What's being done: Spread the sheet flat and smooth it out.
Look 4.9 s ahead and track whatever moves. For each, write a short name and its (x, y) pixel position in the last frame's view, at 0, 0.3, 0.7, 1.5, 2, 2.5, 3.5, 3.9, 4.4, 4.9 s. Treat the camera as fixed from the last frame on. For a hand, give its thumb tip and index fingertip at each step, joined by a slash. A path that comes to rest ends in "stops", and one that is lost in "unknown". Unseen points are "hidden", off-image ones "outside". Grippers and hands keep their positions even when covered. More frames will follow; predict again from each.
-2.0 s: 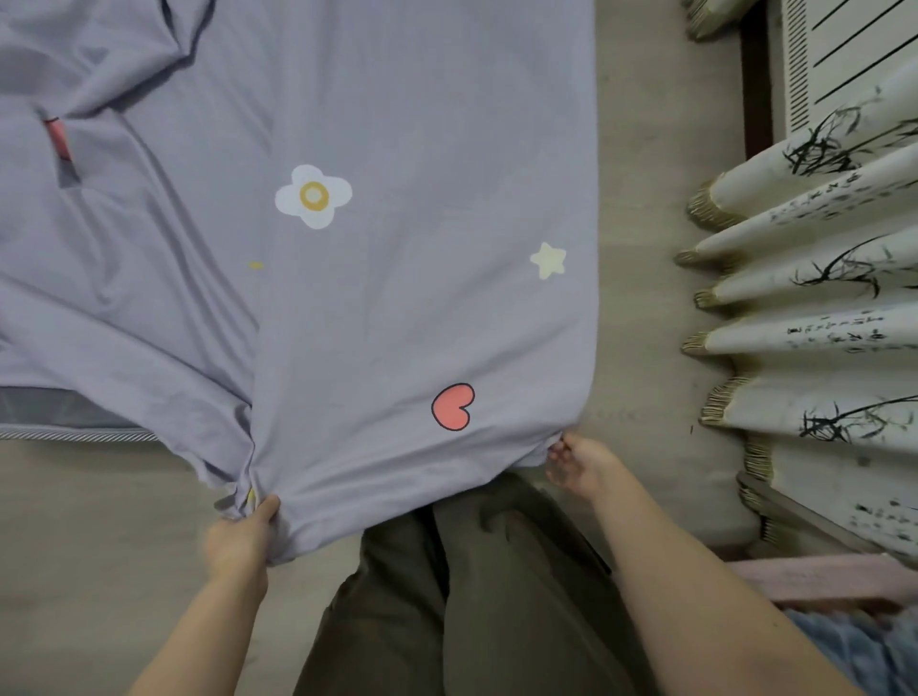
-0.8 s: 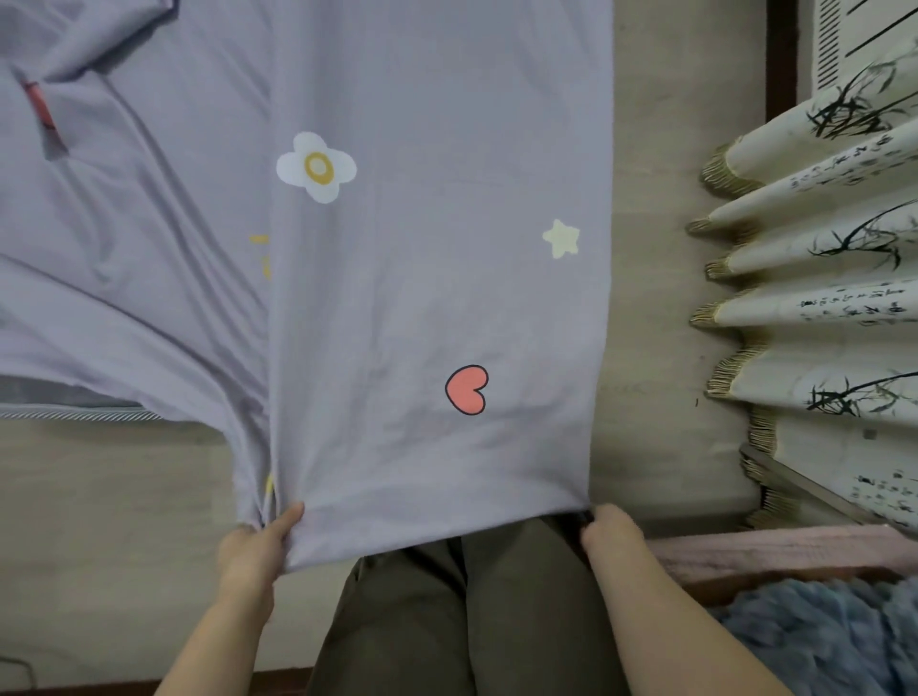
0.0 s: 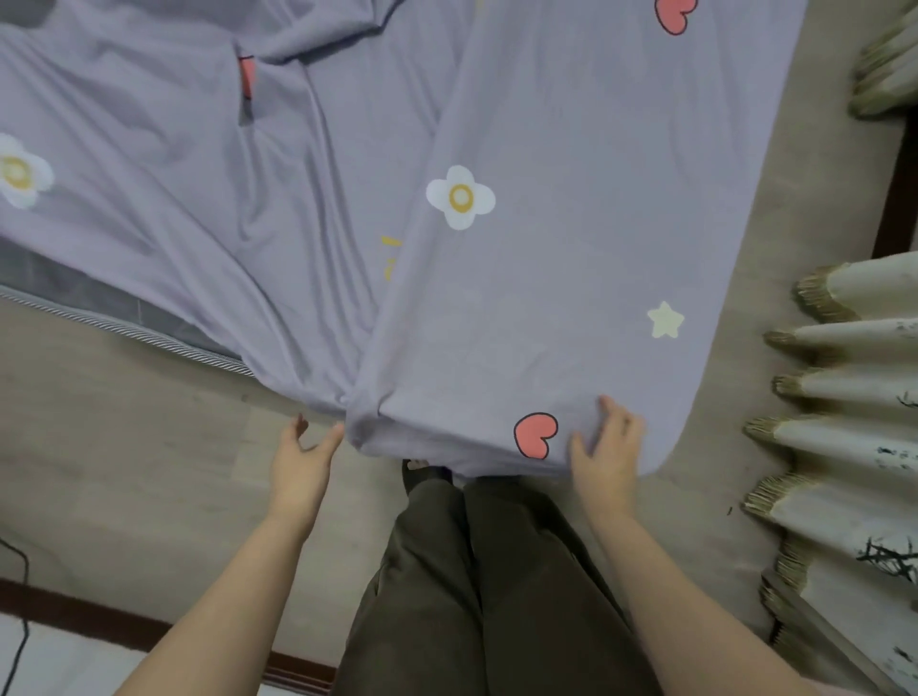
lavender patterned bed sheet: (416, 194) (413, 176) (406, 157) (297, 156) (136, 124) (27, 41) outside outside outside outside
left hand: (340, 424)/(301, 413) (325, 370)/(302, 376) (231, 396)/(248, 409) (75, 411)/(96, 402) (80, 468)/(112, 455) outside/(25, 302) outside outside outside outside
right hand: (579, 433)/(605, 399) (500, 422)/(474, 378) (501, 415)/(458, 395) (327, 380)/(340, 363) (84, 356)/(101, 287) (4, 313)/outside (39, 329)/(73, 328) outside outside (45, 269)/(49, 283)

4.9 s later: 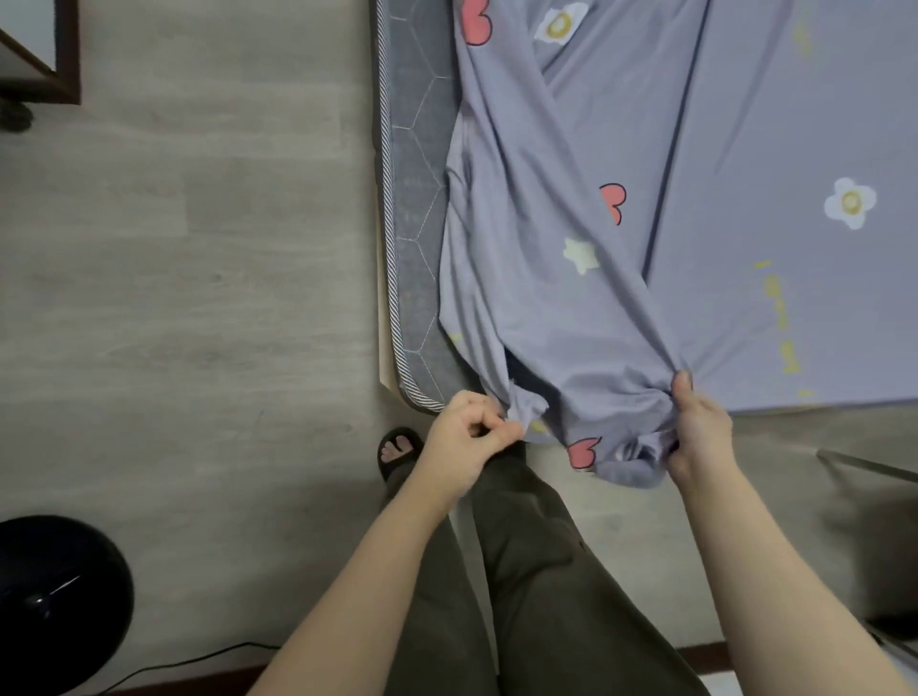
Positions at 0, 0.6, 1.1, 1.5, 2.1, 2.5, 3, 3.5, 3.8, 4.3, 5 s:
lavender patterned bed sheet: (674, 201) (696, 205) (717, 218) (801, 199) (769, 221) (749, 231) (723, 232) (771, 225) (826, 214) outside (584, 225)
left hand: (512, 427)/(499, 438) (387, 407)/(413, 394) (462, 463)/(459, 476) (595, 357)/(612, 355) (502, 377)/(504, 390) (537, 391)/(467, 366) (441, 438)/(439, 427) (513, 396)/(531, 400) (541, 421)/(547, 433) (646, 363)/(629, 397) (122, 376)/(134, 394)
right hand: (670, 374)/(656, 386) (629, 363)/(625, 356) (769, 379)/(745, 365) (735, 419)/(736, 416) (813, 358)/(800, 377) (683, 369)/(692, 381) (632, 400)/(645, 403) (727, 393)/(738, 403) (831, 355)/(818, 369) (640, 469)/(618, 444) (464, 472)/(474, 455)

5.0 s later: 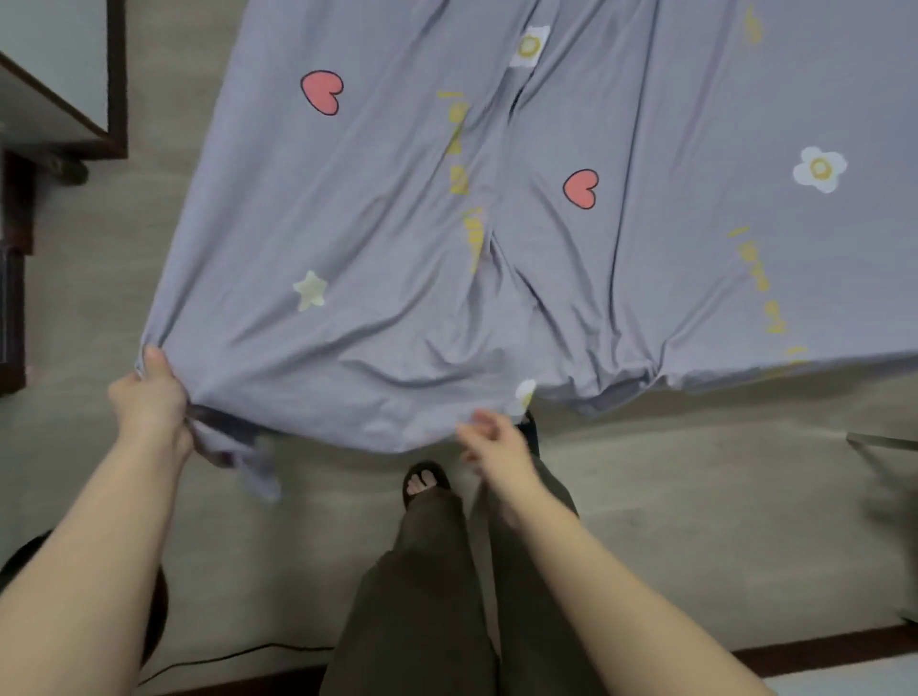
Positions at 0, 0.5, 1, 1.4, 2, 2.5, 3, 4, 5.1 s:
lavender patterned bed sheet: (545, 194) (523, 198) (535, 198) (589, 189) (630, 195) (636, 196) (637, 188) (722, 153) outside
left hand: (154, 342)/(164, 366) (220, 353)/(250, 352) (325, 359)/(316, 320) (459, 387)/(458, 383) (479, 363)/(495, 360) (487, 375)/(496, 377) (405, 379)/(421, 388) (511, 436)/(508, 430) (871, 168)/outside
right hand: (455, 428)/(466, 417) (477, 383)/(479, 393) (634, 404)/(662, 401) (465, 361)/(444, 376) (525, 367)/(518, 362) (533, 398)/(530, 390) (579, 332)/(590, 344) (828, 270)/(828, 288) outside

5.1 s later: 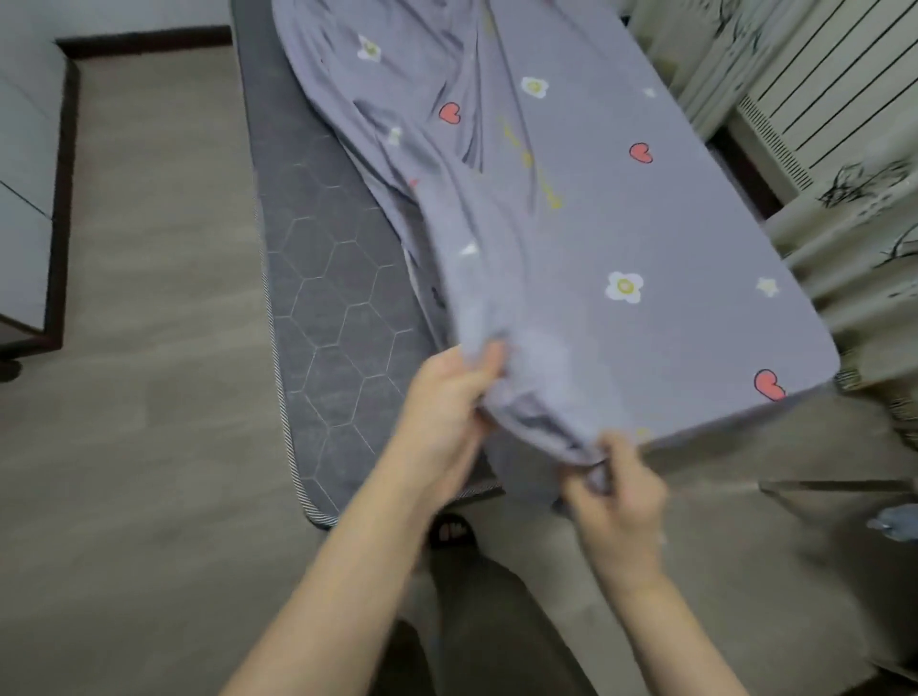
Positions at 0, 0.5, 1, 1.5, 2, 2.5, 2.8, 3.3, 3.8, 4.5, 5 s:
lavender patterned bed sheet: (574, 215) (454, 327) (421, 343) (457, 340) (471, 333) (470, 312) (448, 292) (374, 279) (377, 236) (416, 172) (403, 153)
left hand: (503, 362)/(528, 354) (149, 543)/(169, 531) (77, 561)/(92, 551) (314, 522)/(310, 525) (315, 516)/(309, 528) (296, 474)/(281, 477) (292, 452)/(302, 464) (165, 408)/(205, 426) (161, 312)/(191, 336) (268, 173)/(267, 173) (245, 153)/(251, 156)
right hand: (572, 455)/(582, 435) (307, 617)/(284, 600) (453, 529)/(451, 531) (486, 489)/(482, 493) (465, 506)/(462, 528) (417, 438)/(423, 413) (336, 451)/(338, 425) (277, 405)/(303, 368) (269, 339)/(291, 354) (325, 257)/(350, 261) (268, 254)/(267, 236)

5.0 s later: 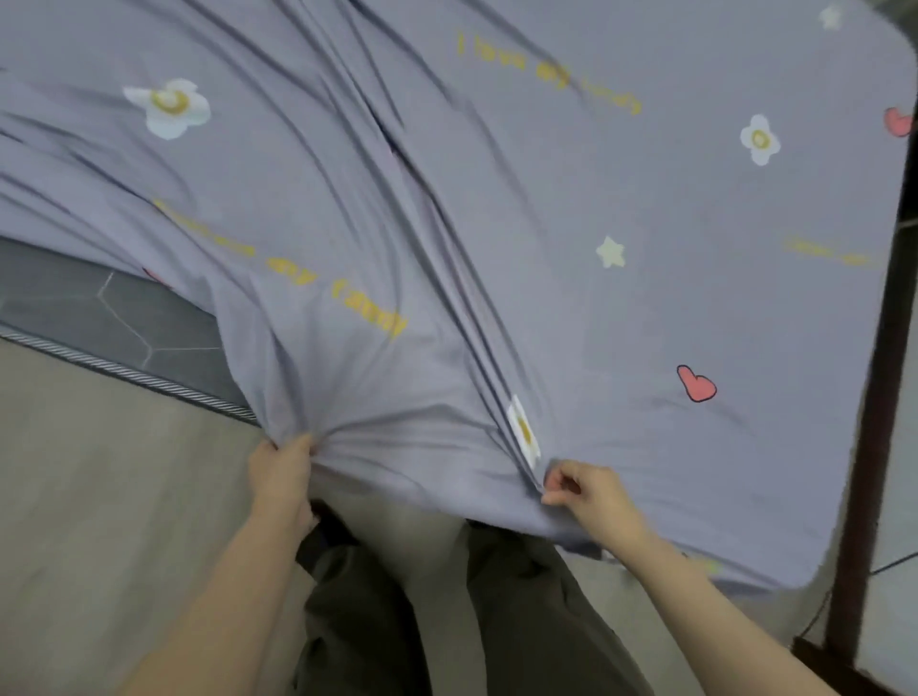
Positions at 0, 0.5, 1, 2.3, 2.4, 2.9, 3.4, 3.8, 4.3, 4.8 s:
lavender patterned bed sheet: (531, 230) (411, 188) (261, 85) outside outside outside outside outside outside outside
left hand: (315, 442)/(306, 431) (199, 479)/(204, 460) outside outside outside outside outside outside outside outside
right hand: (546, 501)/(555, 496) (364, 379)/(376, 361) (155, 303)/(143, 288) outside outside outside outside outside outside outside

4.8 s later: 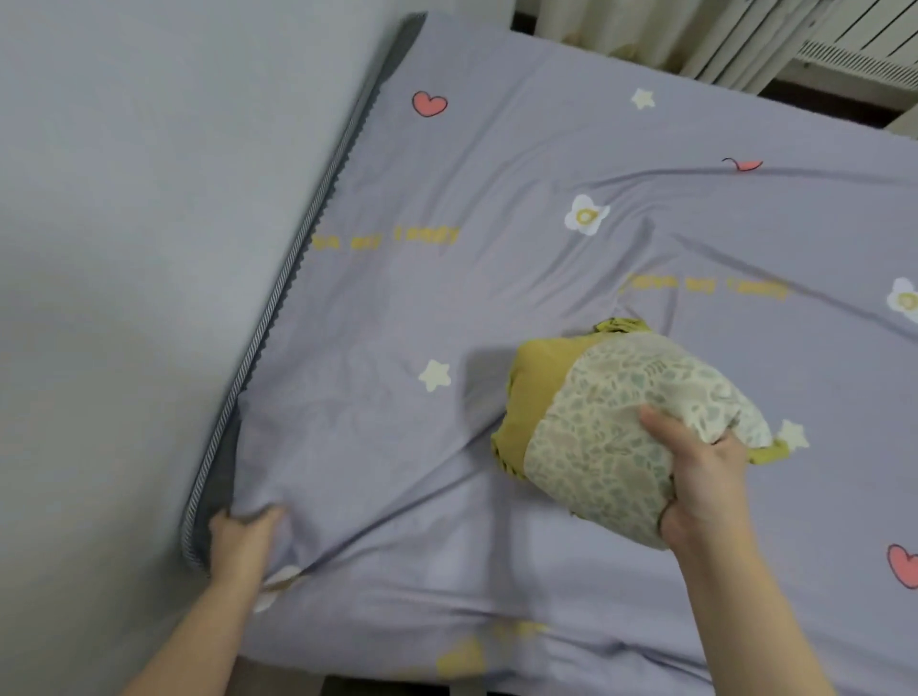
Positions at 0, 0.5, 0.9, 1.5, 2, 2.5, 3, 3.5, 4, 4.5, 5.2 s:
lavender patterned bed sheet: (617, 309) (603, 418) (591, 323) (585, 374) (606, 416) (579, 458) (552, 498) (523, 562) (509, 597) (512, 576) (511, 587)
yellow-green floral pillow: (624, 431) (563, 295) (428, 218) (418, 239) stops
left hand: (286, 512)/(242, 521) (234, 481)/(231, 496) (236, 491)/(230, 507) (219, 498)/(217, 502) (225, 467)/(242, 468) outside/(240, 668) (176, 654)/(169, 678) outside (179, 609)/(246, 561) (220, 589)/(229, 582) outside
right hand: (638, 410)/(655, 388) (558, 251)/(572, 220) (468, 278)/(501, 263) (460, 543)/(468, 518) (538, 612)/(552, 618) outside/(483, 665) outside/(505, 695) (442, 672)/(407, 640) (390, 626)/(385, 654) outside (495, 695)/(486, 668)

